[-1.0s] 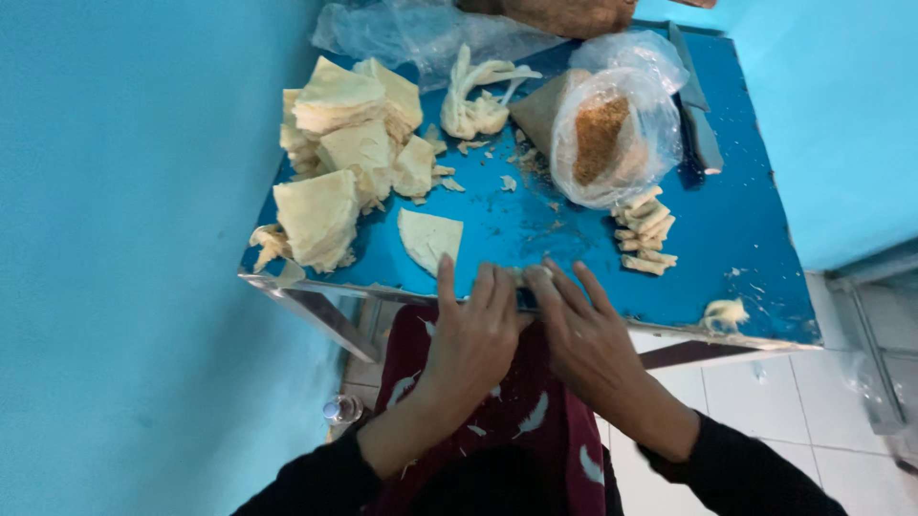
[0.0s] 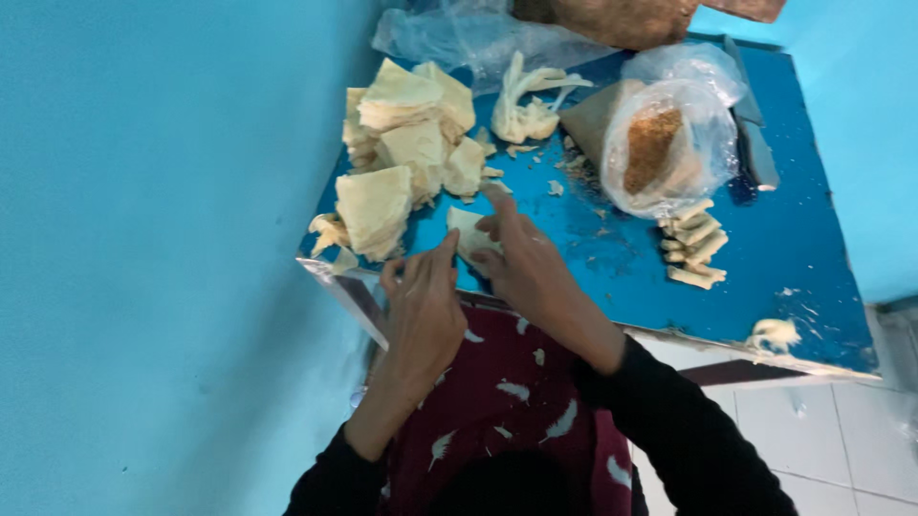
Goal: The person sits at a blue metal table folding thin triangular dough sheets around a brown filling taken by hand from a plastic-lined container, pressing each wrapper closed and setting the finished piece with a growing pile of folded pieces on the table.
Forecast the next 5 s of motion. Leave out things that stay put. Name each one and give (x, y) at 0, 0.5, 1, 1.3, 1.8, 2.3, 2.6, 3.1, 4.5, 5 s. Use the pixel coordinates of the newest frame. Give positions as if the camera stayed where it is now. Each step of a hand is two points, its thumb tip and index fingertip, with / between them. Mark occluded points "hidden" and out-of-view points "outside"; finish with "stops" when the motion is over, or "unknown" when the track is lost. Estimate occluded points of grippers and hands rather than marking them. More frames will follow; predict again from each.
thin triangular dough sheet: (470, 236) (528, 198) (511, 263) (524, 262) (532, 278) (532, 283) (524, 286) (494, 278) (562, 306) (612, 201)
thin triangular dough sheet: (470, 236) (529, 198) (513, 259) (524, 258) (534, 273) (542, 277) (599, 242) (461, 165) stops
left hand: (452, 276)/(457, 238) (456, 283)/(466, 259) (511, 255)/(524, 240) (534, 284)/(541, 257) (545, 294)/(529, 253) (527, 289)/(512, 253) (511, 290)/(501, 254) (488, 291)/(464, 230) (566, 294)/(571, 278) (534, 298)/(536, 271)
right hand: (484, 251)/(492, 189) (541, 188)/(549, 149) (555, 258)/(562, 205) (548, 286)/(573, 230) (567, 288)/(591, 230) (580, 280)/(601, 222) (625, 228)/(644, 179) (502, 132)/(502, 64) (575, 305)/(581, 203) (632, 211)/(642, 154)

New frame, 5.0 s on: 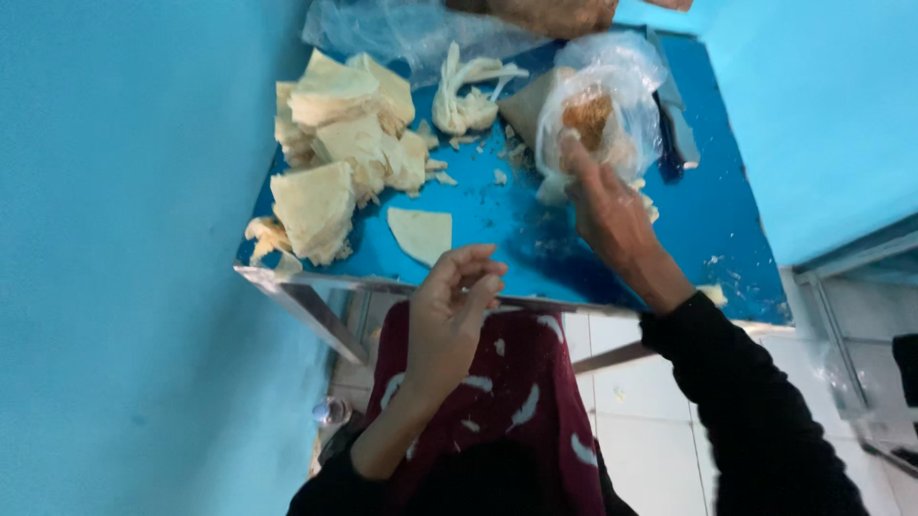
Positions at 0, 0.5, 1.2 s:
thin triangular dough sheet: (554, 183) (522, 246) (559, 260)
left hand: (486, 281)/(487, 254) (511, 252)/(496, 217) (539, 296)/(530, 234)
right hand: (573, 192)/(577, 136) (543, 243)/(593, 143) (571, 257)/(571, 182)

